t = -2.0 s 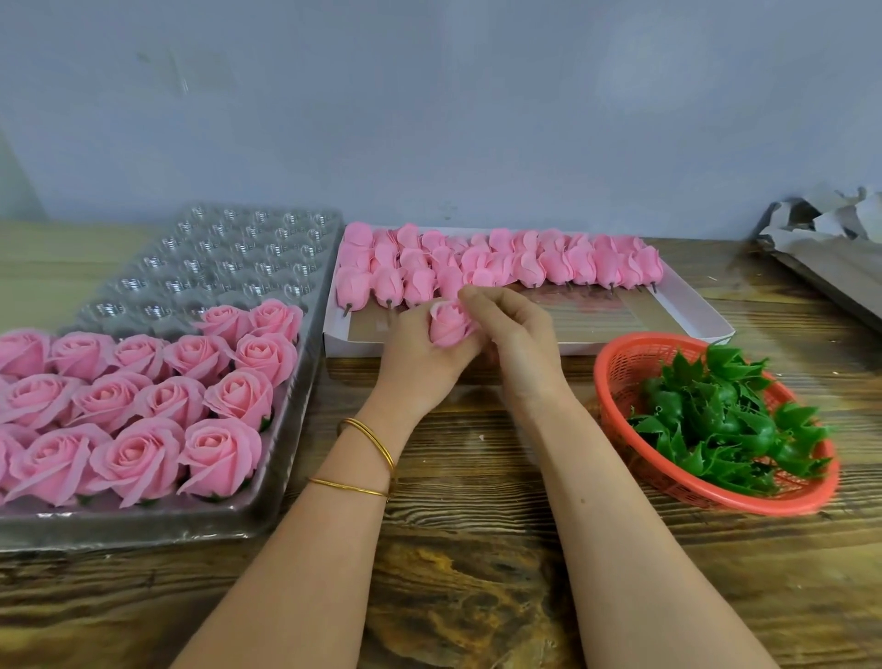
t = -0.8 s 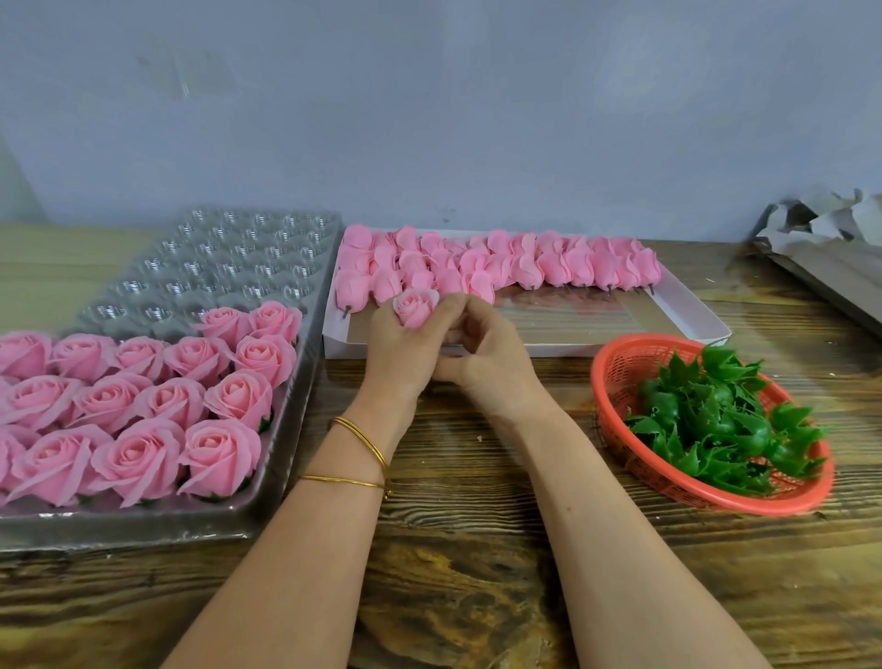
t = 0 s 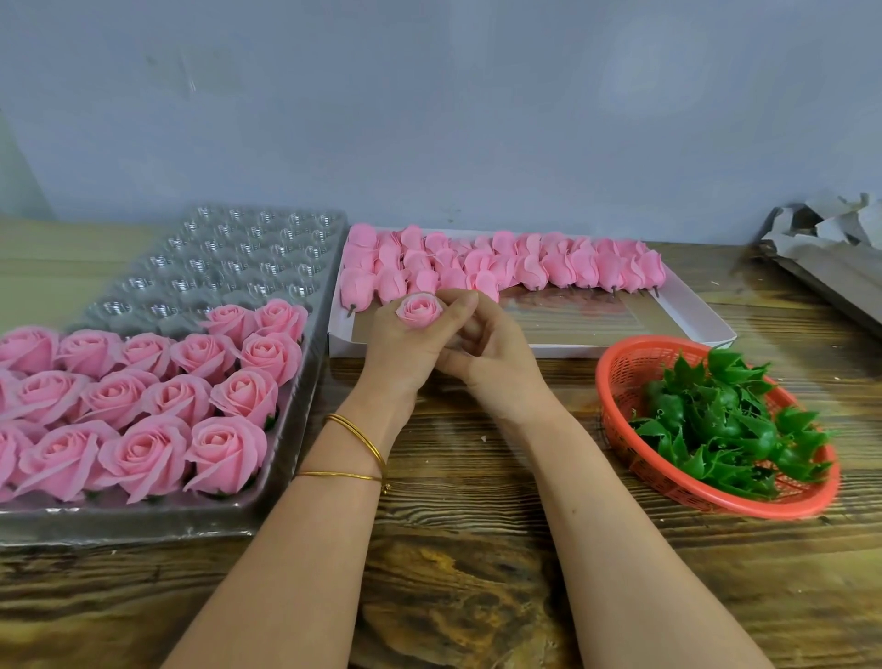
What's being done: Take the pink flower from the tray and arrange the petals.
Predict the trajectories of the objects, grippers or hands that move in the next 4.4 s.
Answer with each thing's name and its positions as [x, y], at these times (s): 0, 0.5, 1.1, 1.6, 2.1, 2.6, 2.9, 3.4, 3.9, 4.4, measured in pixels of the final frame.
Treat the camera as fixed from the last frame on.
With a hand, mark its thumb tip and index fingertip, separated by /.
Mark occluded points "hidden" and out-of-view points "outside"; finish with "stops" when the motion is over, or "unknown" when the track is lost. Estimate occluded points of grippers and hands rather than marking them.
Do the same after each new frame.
pink artificial rose: [420, 312] [428, 313] [422, 313] [427, 314] [424, 313] [428, 315] [426, 314] [432, 327] [434, 330] [424, 313]
left hand: [473, 302]/[465, 315] [476, 300]/[481, 311] [469, 295]/[477, 306] [477, 299]/[483, 314] [468, 289]/[480, 309] [473, 300]/[479, 318] [466, 295]/[472, 306] [481, 309]/[477, 329] [483, 307]/[477, 337] [463, 282]/[448, 323]
right hand: [430, 362]/[437, 304] [429, 360]/[444, 297] [427, 368]/[431, 310] [431, 362]/[434, 306] [424, 365]/[433, 316] [433, 361]/[437, 306] [444, 343]/[438, 303] [434, 315]/[443, 302] [437, 320]/[445, 297] [449, 342]/[435, 309]

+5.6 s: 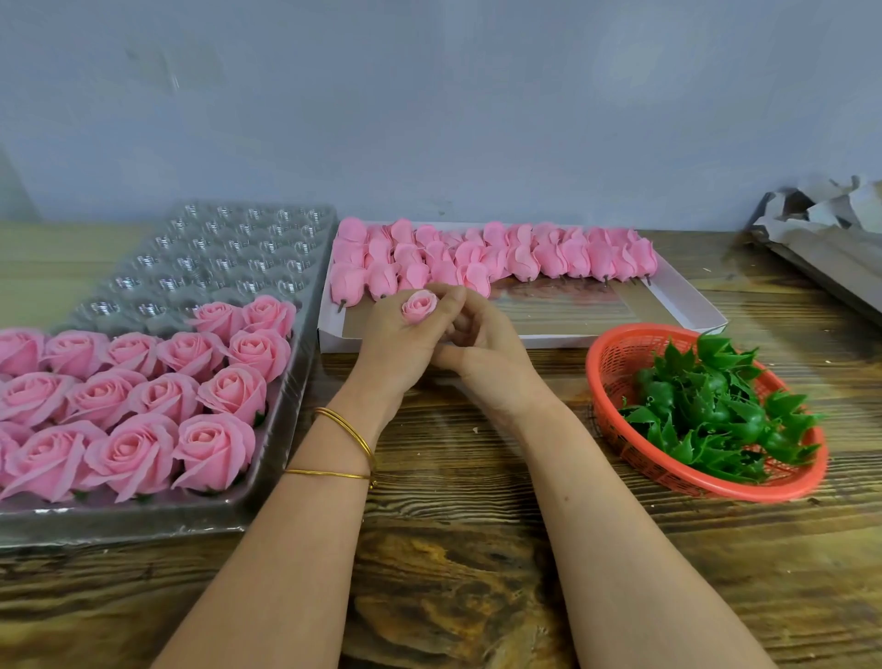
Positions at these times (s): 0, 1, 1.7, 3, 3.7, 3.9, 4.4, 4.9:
left hand: [462, 290]/[472, 316] [456, 282]/[468, 314] [462, 285]/[474, 308] [452, 281]/[472, 305] [463, 297]/[470, 308] [461, 293]/[454, 321] [472, 305]/[480, 317] [478, 303]/[485, 316]
right hand: [423, 357]/[422, 296] [427, 356]/[422, 304] [422, 355]/[425, 299] [418, 353]/[424, 304] [423, 353]/[434, 294] [449, 319]/[443, 292] [430, 309]/[440, 294] [421, 314]/[436, 300]

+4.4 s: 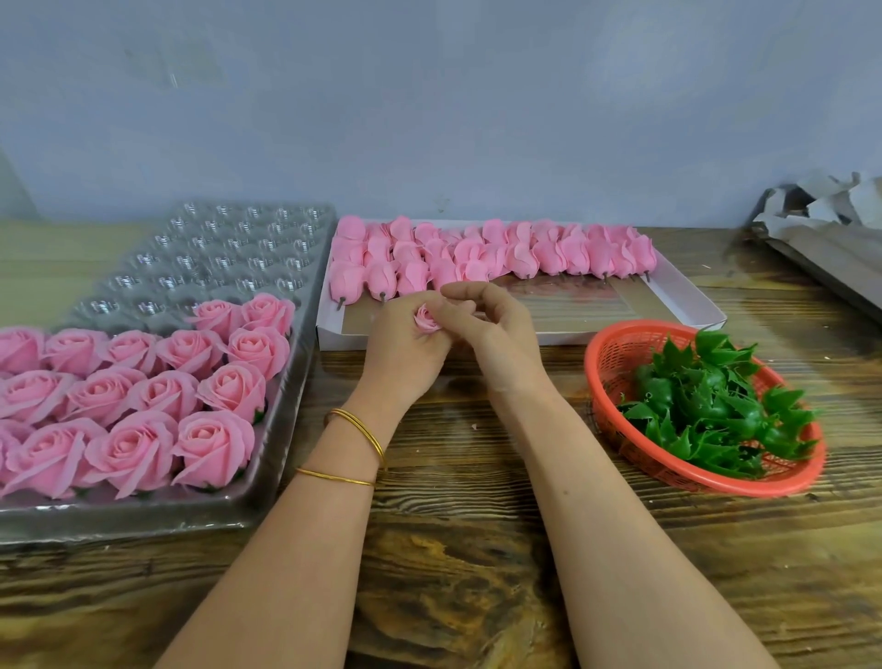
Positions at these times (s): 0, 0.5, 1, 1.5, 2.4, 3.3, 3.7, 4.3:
pink artificial rose: [426, 319] [424, 321] [424, 326] [406, 302] [411, 305] [407, 304] [410, 310] [403, 299]
left hand: [470, 302]/[478, 315] [476, 301]/[483, 313] [474, 301]/[474, 324] [442, 273]/[437, 311] [456, 278]/[463, 312] [450, 274]/[446, 321] [433, 258]/[436, 316] [445, 264]/[441, 304]
right hand: [428, 306]/[439, 291] [420, 312]/[435, 297] [417, 314]/[430, 299] [427, 343]/[424, 309] [415, 352]/[399, 305] [416, 346]/[407, 311] [407, 352]/[416, 313] [413, 342]/[404, 321]

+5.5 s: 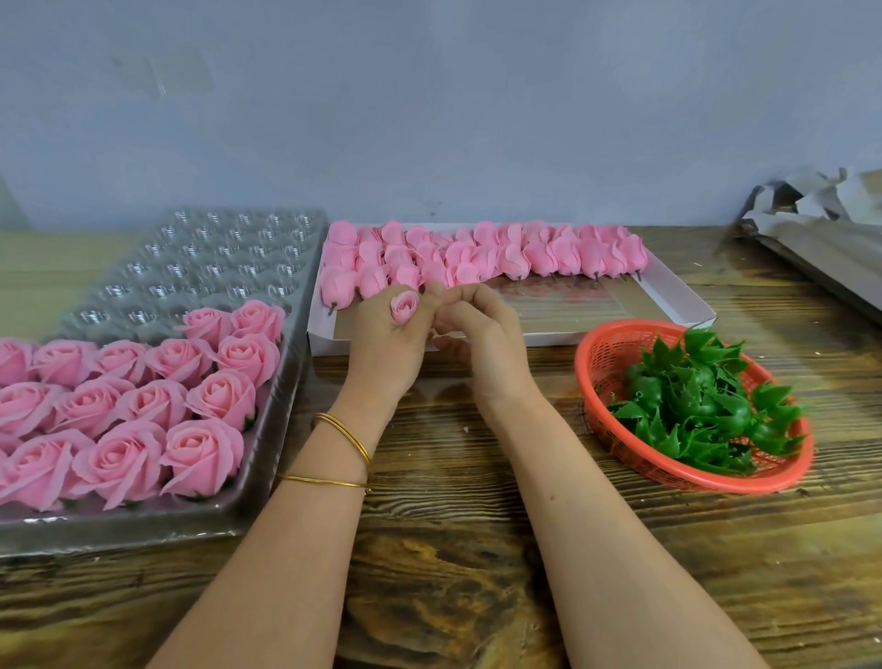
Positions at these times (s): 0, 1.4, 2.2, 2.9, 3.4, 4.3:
left hand: [435, 283]/[432, 322] [438, 290]/[434, 336] [424, 270]/[436, 303] [420, 267]/[423, 315] [428, 267]/[442, 295] [429, 272]/[437, 300]
right hand: [432, 317]/[433, 312] [441, 284]/[427, 313] [402, 354]/[410, 321] [399, 349]/[394, 321] stops

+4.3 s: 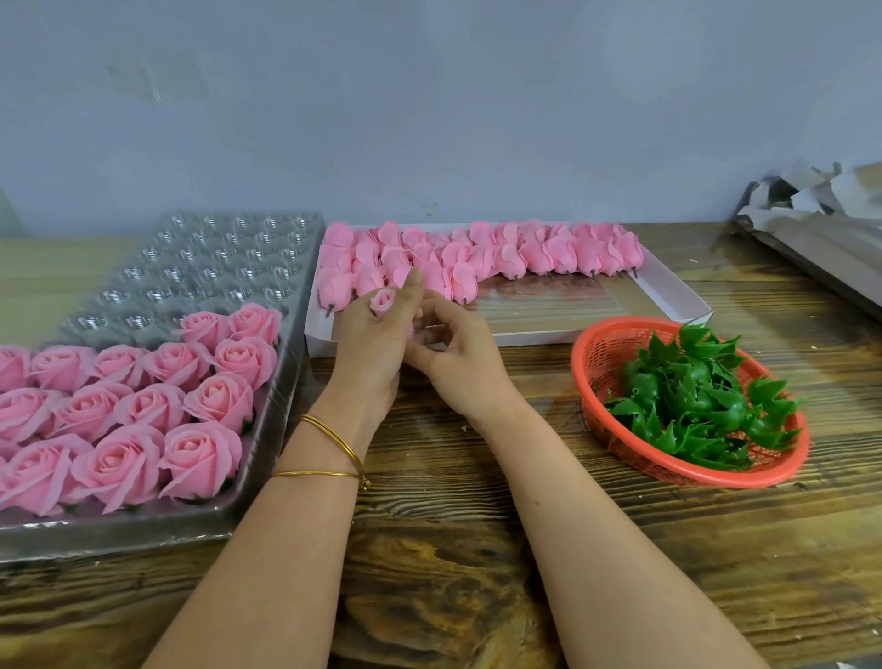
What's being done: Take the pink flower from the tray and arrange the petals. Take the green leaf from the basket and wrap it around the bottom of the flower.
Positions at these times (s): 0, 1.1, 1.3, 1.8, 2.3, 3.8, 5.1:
pink artificial rose: [387, 305] [388, 305] [397, 310] [403, 328] [402, 315] hidden [390, 311]
left hand: [425, 272]/[433, 300] [422, 277]/[425, 311] [419, 281]/[424, 313] [444, 295]/[455, 317] [430, 283]/[424, 335] unknown
right hand: [398, 345]/[394, 318] [403, 341]/[395, 318] [411, 298]/[418, 307] [404, 316]/[411, 311] [467, 268]/[463, 263] unknown

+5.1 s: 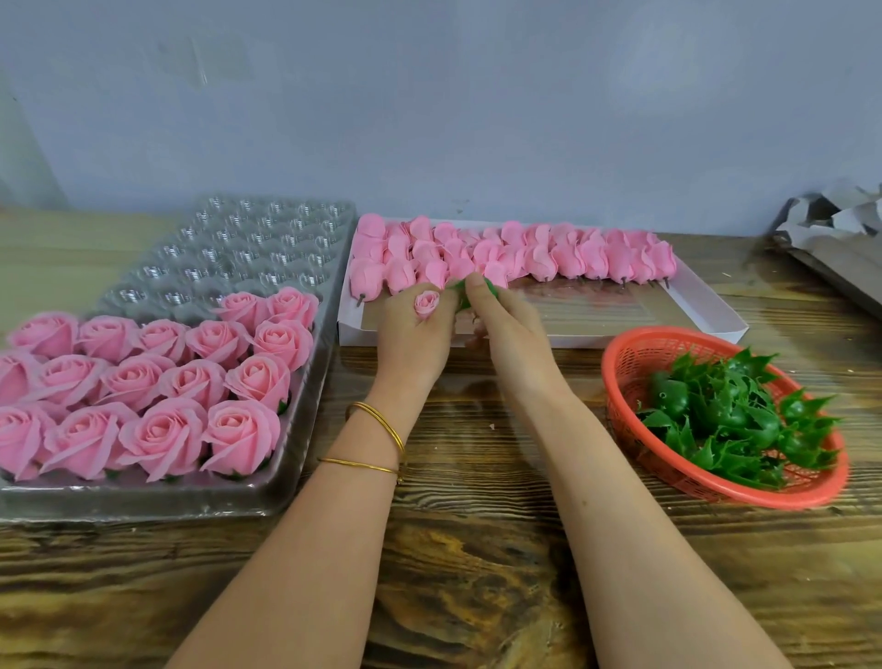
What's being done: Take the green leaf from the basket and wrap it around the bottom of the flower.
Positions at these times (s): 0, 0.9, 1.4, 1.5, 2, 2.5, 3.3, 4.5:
green plastic leaf cup: [471, 292] [463, 314] [441, 329] [441, 329] [440, 331] [443, 334] [443, 331] [438, 327]
left hand: [452, 276]/[457, 313] [404, 258]/[424, 292] [407, 256]/[427, 289] [410, 256]/[433, 294] [424, 259]/[448, 306] [430, 259]/[456, 310] [432, 263]/[452, 313] [428, 257]/[458, 289]
right hand: [469, 278]/[444, 298] [469, 315]/[455, 296] [444, 342]/[433, 312] [442, 345]/[431, 313] [430, 352]/[441, 315] [430, 356]/[435, 318] [427, 352]/[435, 320] [447, 331]/[436, 309]

